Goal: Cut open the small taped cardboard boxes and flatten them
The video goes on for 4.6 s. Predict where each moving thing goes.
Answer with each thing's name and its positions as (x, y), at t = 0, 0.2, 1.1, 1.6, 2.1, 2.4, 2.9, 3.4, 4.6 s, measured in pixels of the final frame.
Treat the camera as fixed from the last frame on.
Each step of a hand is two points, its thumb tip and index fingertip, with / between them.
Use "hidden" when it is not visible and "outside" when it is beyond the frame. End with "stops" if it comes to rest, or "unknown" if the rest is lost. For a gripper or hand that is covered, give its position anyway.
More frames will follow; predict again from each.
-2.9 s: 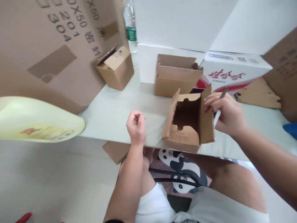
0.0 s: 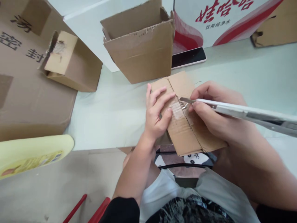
white utility knife: (246, 114) (240, 121) (238, 119) (237, 123) (235, 127) (237, 122) (238, 124) (236, 121) (231, 120)
right hand: (194, 105)/(192, 105) (189, 106)/(188, 105) (190, 107)/(190, 108) (191, 108)/(190, 110) (186, 110)/(187, 110) (191, 110)/(192, 111) (189, 112)/(190, 113) (192, 112)/(192, 113) (194, 112)/(191, 112)

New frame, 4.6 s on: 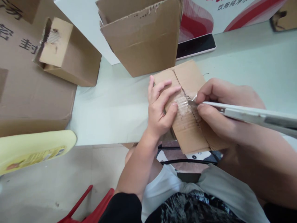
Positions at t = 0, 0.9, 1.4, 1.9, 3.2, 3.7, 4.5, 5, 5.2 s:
white utility knife: (251, 115) (245, 115) (246, 115) (246, 115) (243, 114) (239, 113) (242, 113) stops
right hand: (203, 106)/(200, 107) (203, 109)/(201, 108) (200, 108)/(201, 108) (194, 108)/(201, 109) (201, 109)/(204, 109) (202, 108)/(202, 109) (202, 109)/(204, 108) (203, 108)/(204, 109) (201, 108)/(203, 108)

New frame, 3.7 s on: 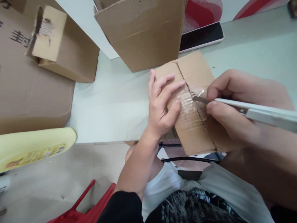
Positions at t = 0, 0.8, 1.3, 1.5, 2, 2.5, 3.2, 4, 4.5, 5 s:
white utility knife: (255, 112) (259, 112) (260, 113) (260, 113) (261, 112) (268, 110) (272, 111) (268, 109) (264, 107) (261, 104)
right hand: (210, 106)/(210, 107) (209, 107)/(211, 107) (211, 106)/(212, 107) (208, 106)/(211, 107) (210, 106)/(213, 107) (211, 103)/(215, 106) (208, 104)/(217, 107) (214, 105)/(217, 106) (217, 103)/(221, 105) (220, 104)/(222, 104)

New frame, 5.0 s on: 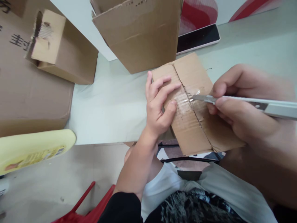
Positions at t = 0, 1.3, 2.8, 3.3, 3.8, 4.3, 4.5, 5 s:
white utility knife: (253, 105) (249, 102) (253, 101) (251, 101) (250, 100) (247, 100) stops
right hand: (215, 104)/(217, 105) (217, 101)/(222, 102) (217, 101)/(222, 101) (217, 101)/(220, 102) (222, 100)/(223, 101) (217, 97)/(226, 99) (218, 100)/(229, 99) (217, 100)/(227, 99)

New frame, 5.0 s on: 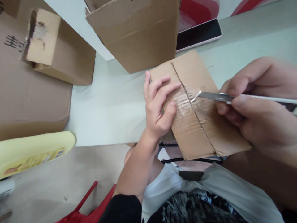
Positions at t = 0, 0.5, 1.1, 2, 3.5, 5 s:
white utility knife: (254, 100) (253, 100) (251, 99) (245, 98) (247, 98) (276, 96)
right hand: (221, 100)/(233, 100) (221, 101)/(234, 99) (221, 103)/(236, 98) (218, 99)/(237, 99) (224, 103)/(238, 100) (237, 95)/(267, 94)

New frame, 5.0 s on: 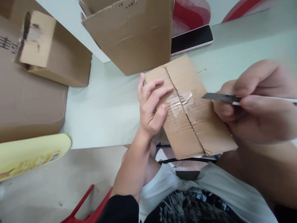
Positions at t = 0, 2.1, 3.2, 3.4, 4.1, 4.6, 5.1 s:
small brown cardboard box: (187, 109) (171, 98) (177, 101) stops
white utility knife: (253, 100) (216, 139) (227, 156) (230, 161) (242, 141) (248, 136) (248, 132)
left hand: (167, 108)/(172, 89) (137, 96)/(143, 74) (164, 111)/(181, 107) (165, 110)/(180, 105) (167, 111)/(176, 103) (170, 111)/(174, 101) (169, 115)/(172, 101)
right hand: (222, 99)/(246, 98) (184, 115)/(184, 120) unknown

